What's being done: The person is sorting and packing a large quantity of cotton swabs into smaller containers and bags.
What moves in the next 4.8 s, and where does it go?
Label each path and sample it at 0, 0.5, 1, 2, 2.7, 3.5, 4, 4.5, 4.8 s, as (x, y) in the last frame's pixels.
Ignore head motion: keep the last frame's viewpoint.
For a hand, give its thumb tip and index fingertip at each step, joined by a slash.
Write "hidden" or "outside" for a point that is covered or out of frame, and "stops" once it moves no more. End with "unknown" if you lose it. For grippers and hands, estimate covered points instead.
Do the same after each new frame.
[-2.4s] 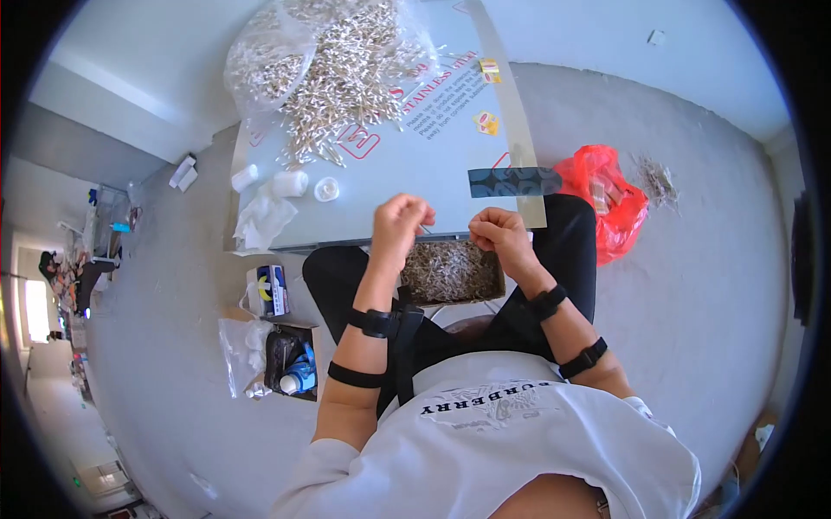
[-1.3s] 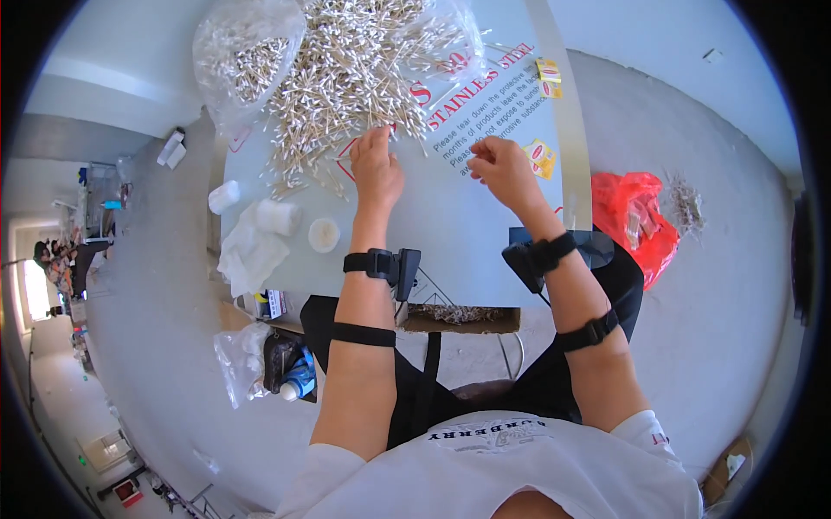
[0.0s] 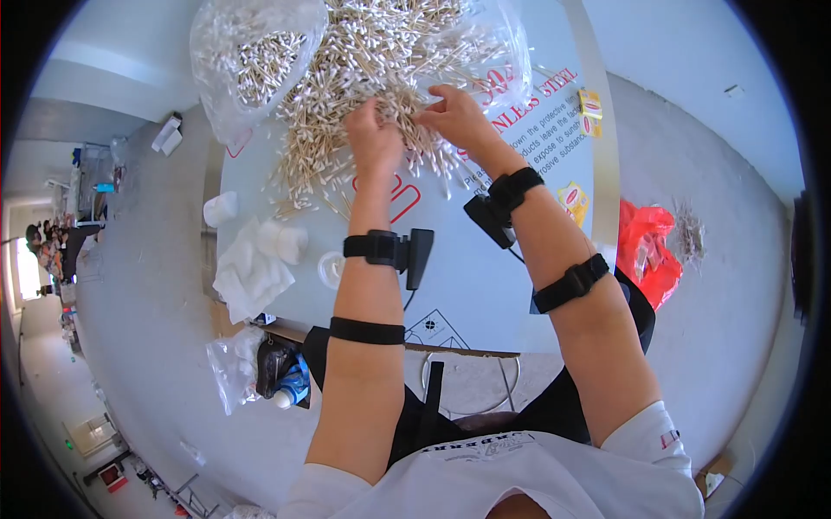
large clear plastic bag: (318, 45) (318, 45) (318, 45) outside outside outside outside (339, 40) (331, 16)
heap of cotton swabs: (370, 91) (362, 72) (363, 25) (338, 58) (386, 36) (403, 40) (375, 52) (363, 101) (357, 97)
left hand: (384, 124)/(374, 101) (311, 86)/(297, 81) (362, 26)/(339, 24) (245, 38)/(243, 34) outside (392, 13)/outside outside (262, 17)/(238, 38) (251, 23)/(227, 38)
right hand: (413, 115)/(430, 96) (403, 35)/(420, 19) (372, 31)/(384, 4) outside unknown

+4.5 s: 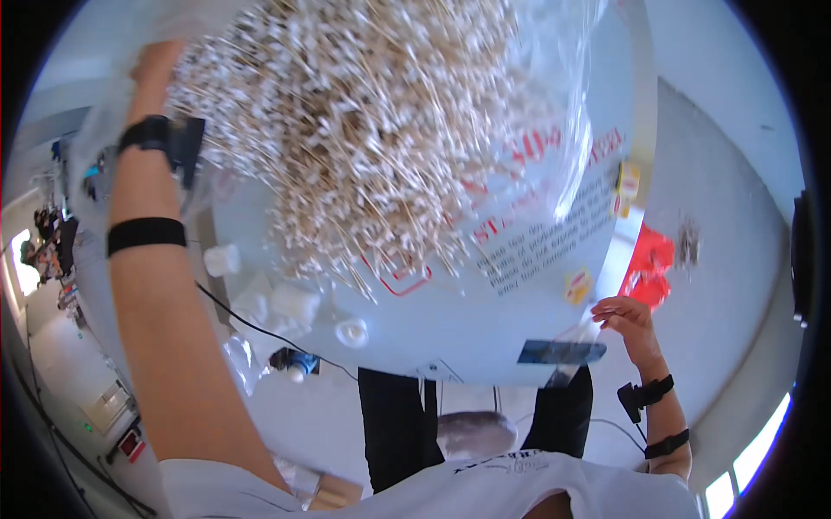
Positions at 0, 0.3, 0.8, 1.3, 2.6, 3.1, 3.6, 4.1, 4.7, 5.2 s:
large clear plastic bag: (338, 52) (326, 29) (335, 4) (331, 2) outside (338, 12) (354, 69) (373, 49) (349, 21) (357, 24)
heap of cotton swabs: (370, 130) (364, 136) (365, 130) (333, 118) (303, 115) (296, 147) (333, 143) (283, 110) (344, 137) (338, 137)
left hand: (232, 33)/(207, 55) (217, 52)/(192, 65) (189, 21)/(184, 38) (224, 37)/(211, 42) (314, 24)/outside (222, 87)/(211, 86) (178, 97)/(197, 93) (181, 79)/(195, 71) (205, 103)/(210, 82) (204, 77)/(218, 79)
right hand: (609, 328)/(600, 313) (605, 353)/(598, 344) (555, 276)/(546, 249) (500, 186)/(521, 136) (487, 156)/(500, 115) (524, 126)/(531, 84) (589, 403)/(592, 389) outside (608, 465)/(599, 458) (478, 121)/(490, 84)

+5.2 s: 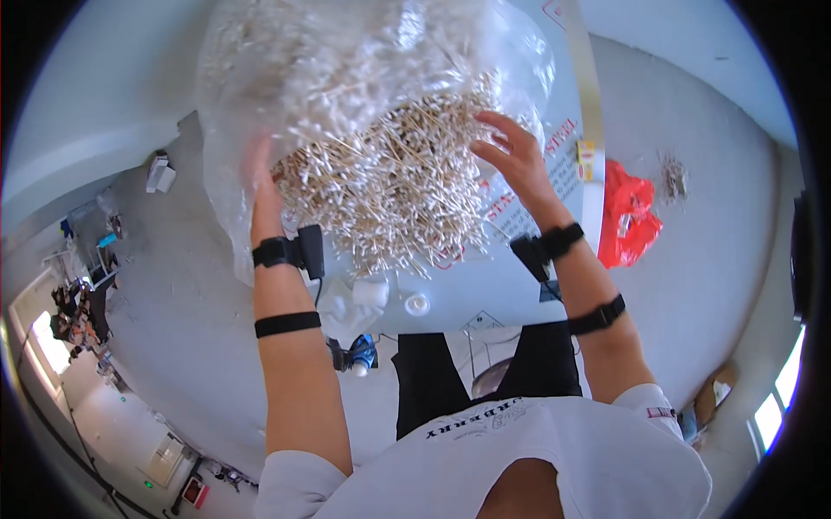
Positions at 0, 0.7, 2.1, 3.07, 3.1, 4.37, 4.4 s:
large clear plastic bag: (364, 71) (355, 46) (360, 26) outside outside outside outside
heap of cotton swabs: (390, 169) (408, 146) (397, 122) (443, 125) stops
left hand: (261, 137)/(265, 135) (410, 89)/(363, 60) (365, 119)/(340, 96) (405, 2)/outside (416, 23)/outside (419, 29)/outside (412, 30)/outside
right hand: (477, 144)/(479, 115) (443, 85)/(441, 69) (444, 79)/(440, 42) outside/(448, 8) outside/(464, 10) outside outside

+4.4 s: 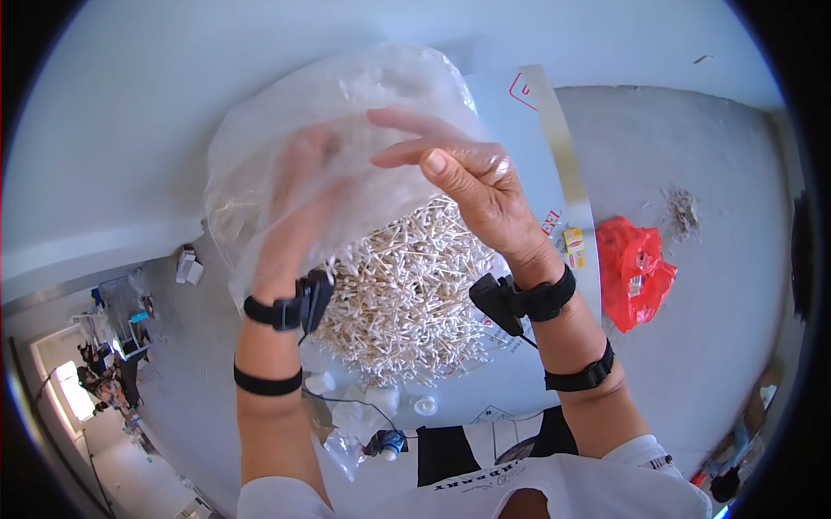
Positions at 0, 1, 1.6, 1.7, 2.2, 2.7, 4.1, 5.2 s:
large clear plastic bag: (351, 140) (356, 180) (278, 297) stops
heap of cotton swabs: (403, 285) (382, 288) (352, 296) (350, 291) (367, 279) (431, 361) stops
left hand: (368, 184)/(343, 146) (317, 273)/(283, 254) (320, 285)/(284, 257) (309, 284)/(291, 263) (335, 298)/(325, 280) (327, 311)/(317, 307) outside (448, 517)/outside
right hand: (423, 160)/(385, 163) (448, 205)/(446, 195) (356, 265)/(338, 182) (364, 253)/(353, 186) (376, 277)/(385, 211) (421, 251)/(429, 200) (613, 504)/(615, 498) (611, 488)/(616, 485)

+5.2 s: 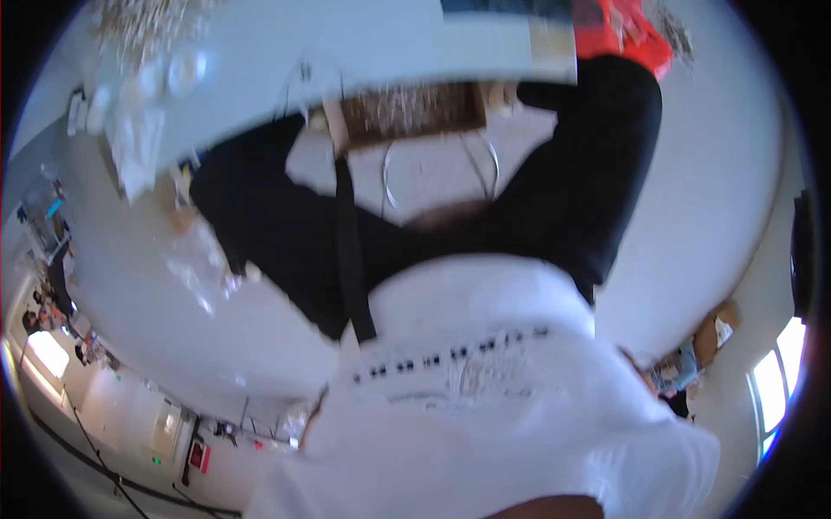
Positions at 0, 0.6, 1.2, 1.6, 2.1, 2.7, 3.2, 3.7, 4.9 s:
left hand: (342, 388)/(335, 393) (301, 283)/(298, 295) (192, 313)/(188, 309) (263, 452)/(266, 450) (173, 423)/(174, 418) (206, 348)/(200, 336) unknown
right hand: (585, 374)/(591, 371) (625, 237)/(626, 238) (601, 176)/(605, 184) (638, 168)/(639, 179) (639, 132)/(640, 142) (660, 207)/(650, 198) (258, 223)/(265, 199) unknown

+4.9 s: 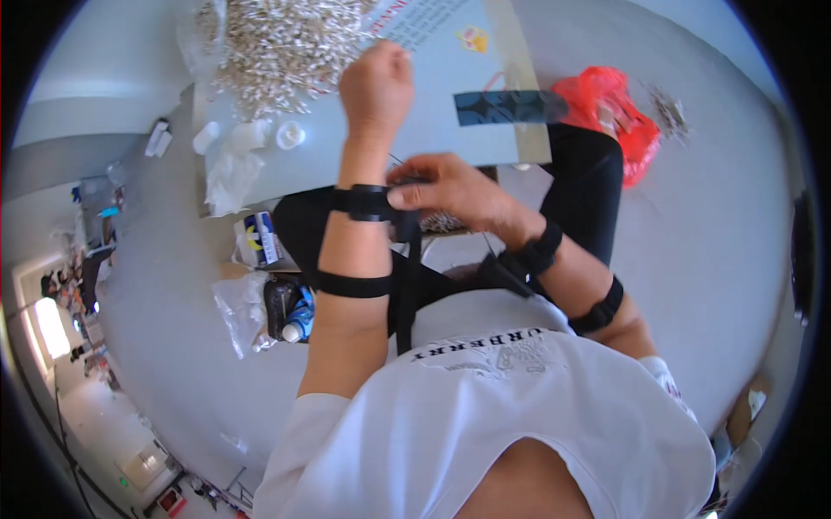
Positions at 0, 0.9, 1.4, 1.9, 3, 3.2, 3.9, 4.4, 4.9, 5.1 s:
white roll of small bags: (251, 135) (251, 135) (251, 135) (251, 135) (251, 135) (251, 135) (250, 115) (395, 117) (403, 126) (404, 121)
left hand: (400, 55)/(396, 56) (587, 188)/(588, 179) (478, 198)/(486, 169) (276, 321)/(275, 310) (304, 149)/(282, 130) (294, 152)/(274, 134) (265, 127)/(242, 109) (409, 136)/(378, 110) (411, 141)/(391, 125) (407, 136)/(392, 124)
right hand: (397, 191)/(394, 180) outside/(542, 2) (635, 67)/(625, 71) (655, 254)/(658, 251) (440, 140)/(440, 139) (440, 139)/(440, 137) (437, 136)/(439, 137) (409, 129)/(415, 123) (417, 130)/(423, 127) (417, 134)/(418, 126)

